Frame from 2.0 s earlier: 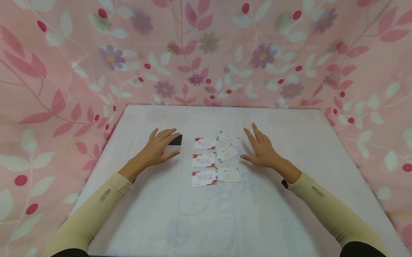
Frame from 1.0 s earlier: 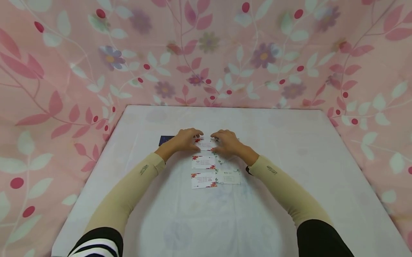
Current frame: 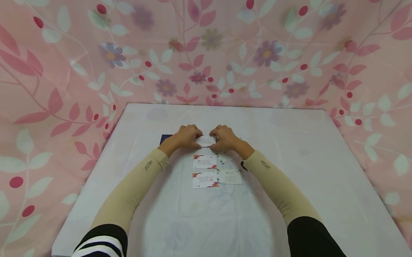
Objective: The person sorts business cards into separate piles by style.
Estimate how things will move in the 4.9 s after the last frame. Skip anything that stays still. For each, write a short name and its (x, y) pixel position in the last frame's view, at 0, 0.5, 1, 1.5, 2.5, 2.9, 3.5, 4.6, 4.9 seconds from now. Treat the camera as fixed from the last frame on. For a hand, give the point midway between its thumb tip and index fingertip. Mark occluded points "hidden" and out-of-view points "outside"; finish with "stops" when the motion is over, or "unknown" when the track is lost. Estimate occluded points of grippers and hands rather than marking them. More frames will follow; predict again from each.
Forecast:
white business card with red flowers: (205, 162) (205, 162) (205, 162) (205, 162) (205, 162) (205, 162) (205, 161) (205, 162) (204, 154)
left hand: (201, 142) (201, 142) (199, 135) (163, 138) (160, 160) (183, 161) (199, 159) (199, 161) (199, 153)
right hand: (208, 141) (208, 141) (218, 131) (257, 144) (260, 160) (234, 164) (208, 160) (209, 159) (209, 150)

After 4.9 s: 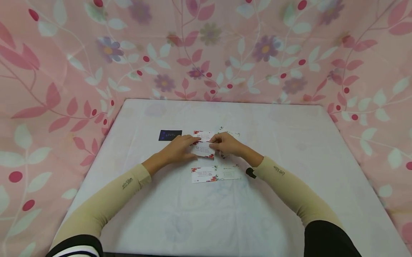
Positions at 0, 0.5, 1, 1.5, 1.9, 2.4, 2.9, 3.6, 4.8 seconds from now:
white business card with red flowers: (203, 149) (204, 134) (204, 133) (202, 135) stops
left hand: (198, 149) (198, 136) (198, 133) (197, 137) (197, 137) (197, 137) (198, 136) (197, 137) (199, 165)
right hand: (208, 146) (207, 135) (207, 134) (206, 137) (207, 137) (207, 137) (208, 136) (213, 130) (234, 160)

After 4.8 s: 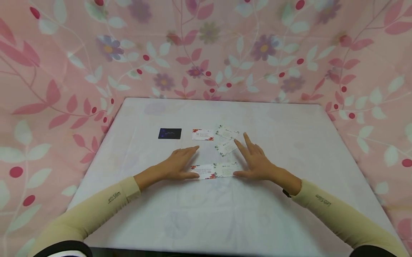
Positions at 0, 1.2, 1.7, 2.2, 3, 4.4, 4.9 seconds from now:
white business card with red flowers: (204, 171) (201, 172) (198, 167) (197, 160) (199, 154) (202, 133) (203, 134)
left hand: (198, 163) (195, 173) (194, 168) (190, 161) (192, 156) (197, 135) (196, 136)
right hand: (233, 157) (203, 173) (197, 160) (197, 154) (202, 158) (206, 137) (206, 137)

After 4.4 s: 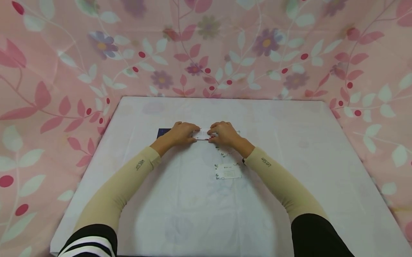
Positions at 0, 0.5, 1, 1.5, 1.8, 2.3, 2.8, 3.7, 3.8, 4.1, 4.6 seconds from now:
left hand: (197, 135) (196, 137) (195, 130) (203, 136) (199, 144) (168, 151) (179, 145) (223, 130) (223, 130) (225, 132) (228, 136)
right hand: (206, 138) (206, 137) (224, 128) (235, 137) (243, 144) (263, 153) (263, 145) (234, 125) (233, 124) (230, 132) (235, 135)

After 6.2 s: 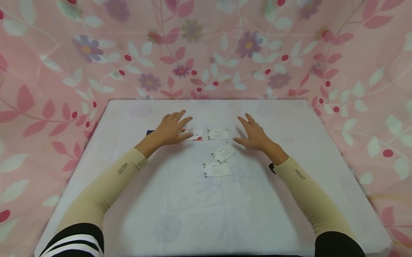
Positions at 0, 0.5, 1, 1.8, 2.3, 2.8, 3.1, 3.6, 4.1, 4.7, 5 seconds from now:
left hand: (191, 126) (137, 126) (124, 138) (130, 144) (156, 151) (200, 154) (212, 149) (216, 154) (214, 156) (213, 156) (212, 153)
right hand: (236, 128) (249, 139) (256, 143) (254, 148) (246, 149) (234, 152) (227, 153) (224, 154) stops

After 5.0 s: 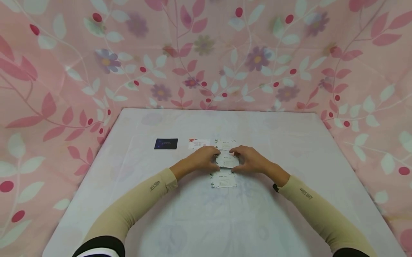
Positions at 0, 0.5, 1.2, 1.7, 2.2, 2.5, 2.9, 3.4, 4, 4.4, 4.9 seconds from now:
white business card with green leaves: (227, 160) (226, 159) (227, 156) (226, 146) stops
left hand: (219, 161) (220, 163) (222, 159) (221, 149) (221, 148) (220, 148) (220, 147) (220, 147) (224, 144) (198, 146) (149, 136)
right hand: (230, 163) (230, 164) (231, 159) (229, 149) (229, 149) (229, 149) (229, 147) (230, 148) (233, 141) (244, 149) (260, 149)

